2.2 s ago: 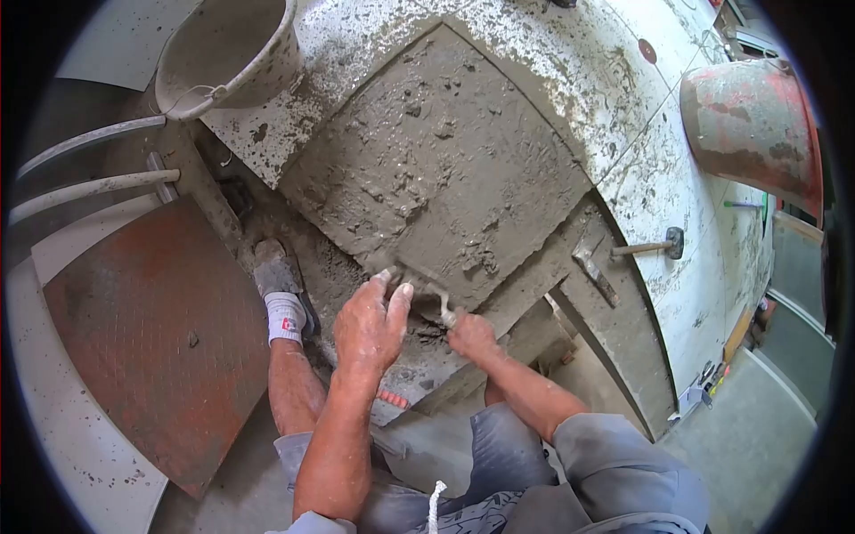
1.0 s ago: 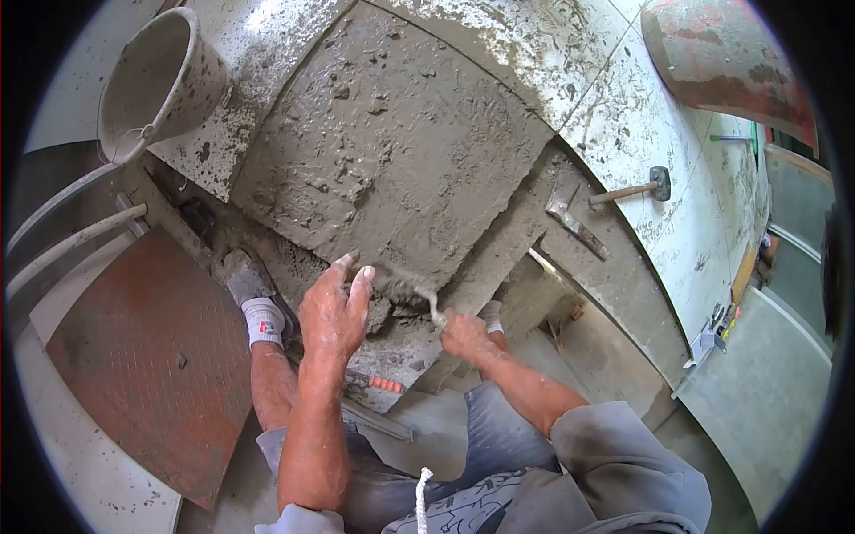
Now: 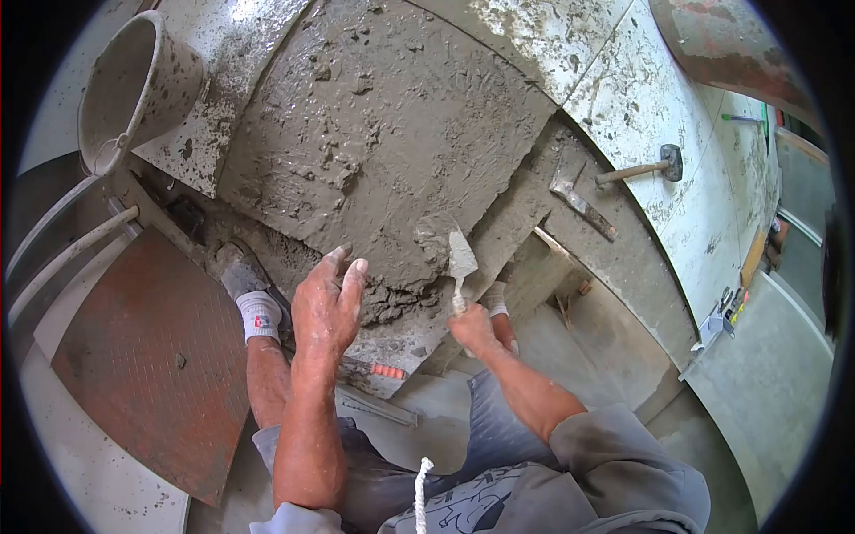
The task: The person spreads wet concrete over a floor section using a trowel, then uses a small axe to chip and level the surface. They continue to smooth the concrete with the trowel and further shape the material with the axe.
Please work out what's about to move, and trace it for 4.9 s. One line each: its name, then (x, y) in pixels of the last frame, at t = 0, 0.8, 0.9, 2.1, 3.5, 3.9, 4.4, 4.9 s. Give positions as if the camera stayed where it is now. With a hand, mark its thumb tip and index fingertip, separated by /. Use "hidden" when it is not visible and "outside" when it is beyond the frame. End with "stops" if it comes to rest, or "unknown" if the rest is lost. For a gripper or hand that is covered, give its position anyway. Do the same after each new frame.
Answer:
pointed trowel with wooden handle: (461, 274) (450, 235) (489, 178) (418, 195) (400, 84) (377, 169) (401, 26) (378, 214)
left hand: (360, 267)/(343, 253) (341, 254)/(325, 239) (329, 258)/(315, 243) (277, 260)/(268, 244) (271, 288)/(264, 272) (277, 288)/(268, 271) (267, 300)/(257, 280) (281, 296)/(271, 279)
right hand: (452, 318)/(461, 310) (454, 282)/(463, 274) (466, 231)/(474, 232) (423, 242)/(435, 237) (399, 132)/(413, 130) (401, 216)/(410, 213) (396, 64)/(407, 68) (391, 258)/(406, 247)

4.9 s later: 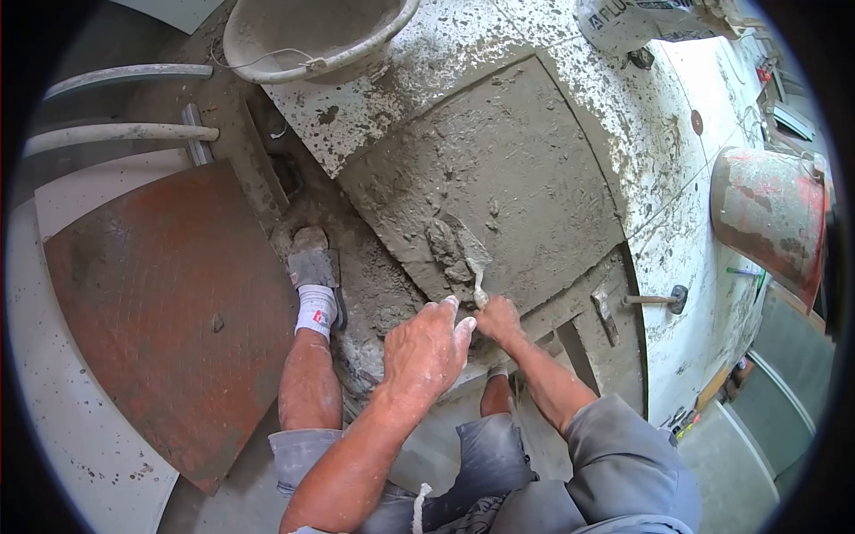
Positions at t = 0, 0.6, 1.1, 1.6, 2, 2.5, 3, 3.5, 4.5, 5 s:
pointed trowel with wooden handle: (477, 270) (484, 186) (460, 180) (455, 278) (420, 182) (513, 224) (464, 323) (495, 256) (508, 206) (552, 118)
left hand: (468, 326)/(448, 305) (473, 332)/(455, 310) (468, 331)/(451, 313) (486, 338)/(470, 319) (485, 338)/(470, 322) (496, 386)/(493, 379) (500, 368)/(494, 358) (502, 366)/(490, 356) (484, 353)/(470, 339) (437, 348)/(422, 327)
right hand: (477, 310)/(487, 305) (496, 233)/(503, 236) (481, 222)/(489, 219) (486, 301)/(492, 291) (448, 216)/(454, 212) (510, 279)/(518, 280) (481, 356)/(486, 349) (486, 300)/(490, 300) (505, 252)/(513, 254) (535, 144)/(540, 147)

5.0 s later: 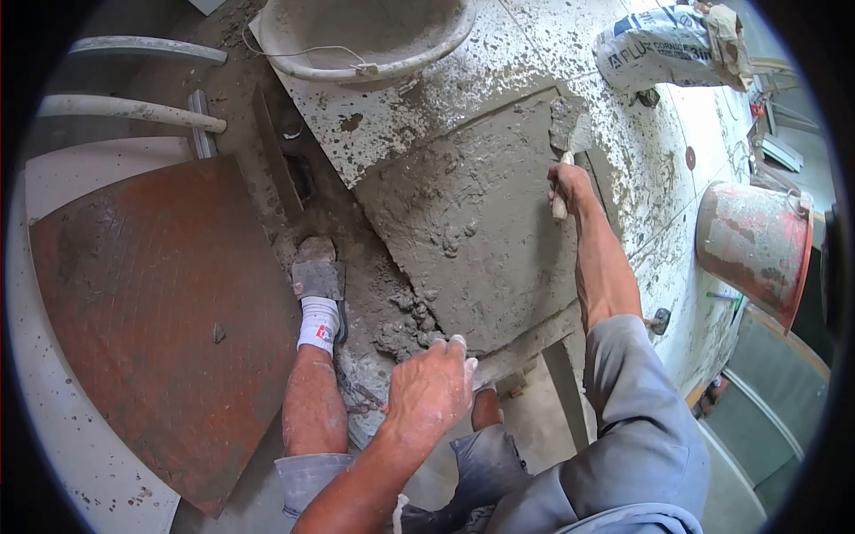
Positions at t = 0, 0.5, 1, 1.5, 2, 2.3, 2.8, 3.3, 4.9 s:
pointed trowel with wooden handle: (569, 151) (509, 177) (474, 201) (481, 216) (489, 200) (493, 198) (485, 206) (485, 222) (471, 262)
left hand: (471, 368)/(455, 348) (499, 365)/(483, 352) (495, 368)/(479, 360) (493, 361)/(478, 353) (479, 353)/(462, 345) (485, 351)/(468, 344) (491, 355)/(473, 348) (508, 348)/(491, 339) (499, 315)/(473, 295)
right hand: (550, 174)/(554, 178) (493, 214)/(499, 217) (456, 243)/(461, 248) (471, 260)/(476, 264) (466, 236)/(470, 244) (468, 240)/(473, 246) (473, 250)/(480, 252) (482, 264)/(488, 271) (582, 315)/(582, 315)

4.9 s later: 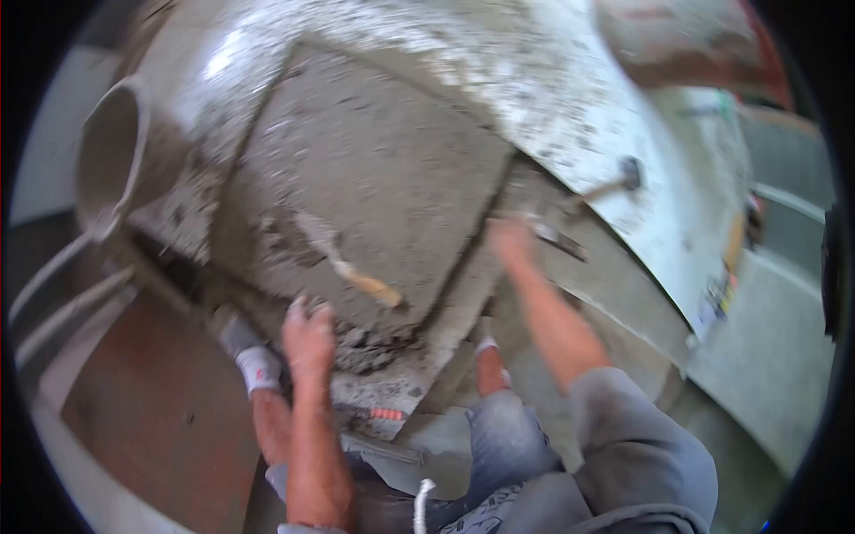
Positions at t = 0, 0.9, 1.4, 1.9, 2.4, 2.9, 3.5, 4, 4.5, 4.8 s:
small metal-handled axe: (552, 236) (375, 204) (299, 171) (288, 188) (289, 181) (287, 174) (270, 207) (268, 211) (247, 257) (226, 273)
left hand: (324, 302)/(305, 294) (306, 292)/(293, 280) (249, 315)/(238, 297) (246, 310)/(236, 293) (245, 301)/(238, 287) (228, 306)/(224, 292) (220, 313)/(216, 297) (213, 324)/(210, 311) (210, 325)/(210, 315) (200, 323)/(184, 310)
right hand: (497, 227)/(502, 225) (358, 205)/(372, 205) (272, 167)/(291, 176) (270, 182)/(293, 183) (272, 180)/(299, 177) (263, 179)/(283, 193) (255, 213)/(283, 212) (250, 229)/(274, 226) (241, 267)/(265, 256) (246, 257)/(242, 278)

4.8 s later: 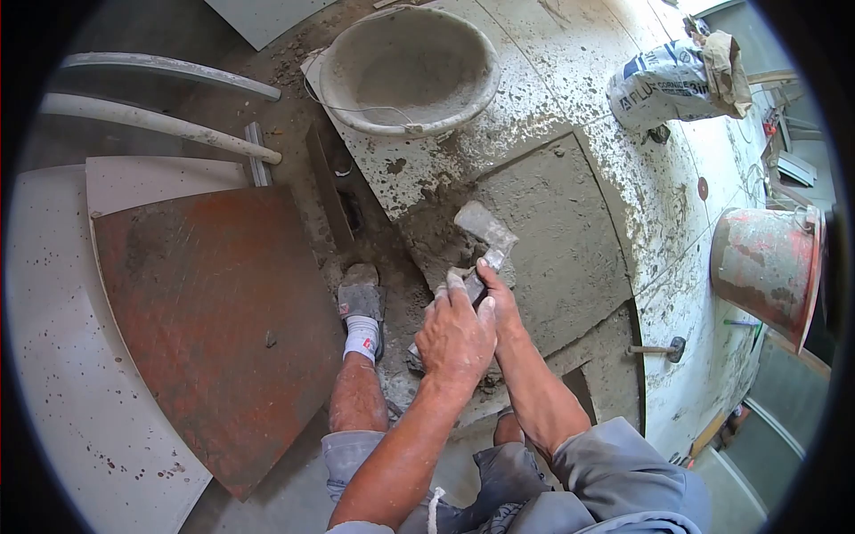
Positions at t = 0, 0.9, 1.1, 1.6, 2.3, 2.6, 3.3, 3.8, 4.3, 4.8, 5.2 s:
pointed trowel with wooden handle: (509, 276) (509, 292) (507, 293) (524, 224) (532, 213) (499, 231) (462, 256) (460, 269) (521, 253) (496, 289) (477, 288)
small metal-handled axe: (480, 271) (417, 278) (404, 276) (377, 271) (369, 270) (364, 280) (356, 289) (360, 295) (361, 292) (380, 290) (380, 293)
left hand: (489, 308)/(453, 280) (445, 311)/(423, 313) (436, 302)/(419, 310) (410, 291)/(409, 299) (398, 280)/(400, 296) (386, 292)/(392, 299) (380, 299)/(387, 309) (381, 306)/(388, 318) (382, 307)/(383, 307) (406, 304)/(406, 312) (406, 300)/(407, 307)
right hand: (480, 264)/(460, 275) (498, 333)/(514, 319) (501, 335)/(513, 320) (526, 270)/(534, 258) (526, 251)/(540, 243) (481, 265)/(493, 258) (461, 300)/(474, 285) (452, 308)/(464, 298) (513, 295)/(523, 285) (512, 321)/(519, 309) (497, 324)/(499, 317)

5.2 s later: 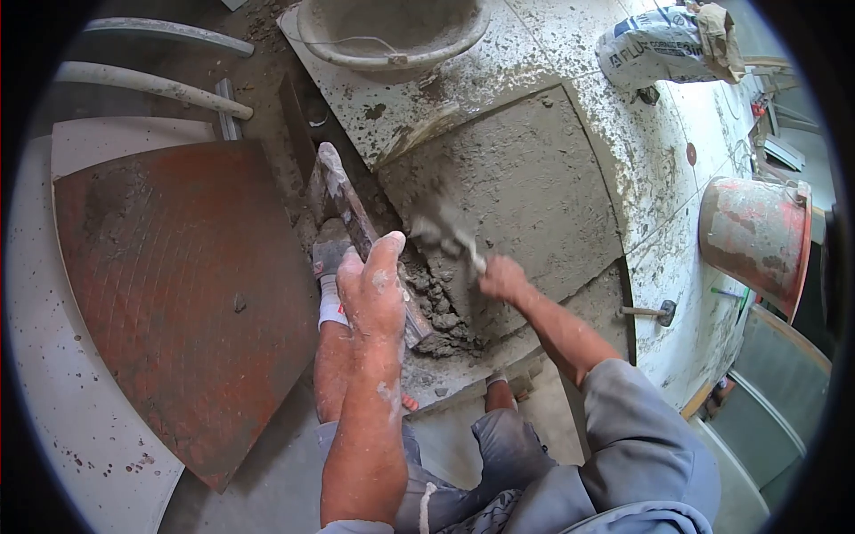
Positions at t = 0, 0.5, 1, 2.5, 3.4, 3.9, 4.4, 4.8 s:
pointed trowel with wooden handle: (464, 240) (515, 224) (477, 249) (584, 326) (610, 324) stops
small metal-handled axe: (359, 230) (364, 230) (363, 231) (486, 248) (601, 361) (561, 267) (619, 250) (663, 240)
left hand: (392, 234)/(392, 247) (395, 237)/(392, 253) (390, 237)/(392, 249) (511, 265)/(496, 270) (604, 390)/(583, 372) (440, 41)/(416, 19) (436, 57)/(428, 40) (439, 59)/(429, 43)
right hand: (486, 278)/(488, 271) (508, 266)/(513, 264) (484, 291)/(494, 279) (563, 348)/(567, 349) (581, 352)/(577, 352) (551, 269)/(555, 275) (587, 244)/(582, 255) (630, 228)/(616, 237)

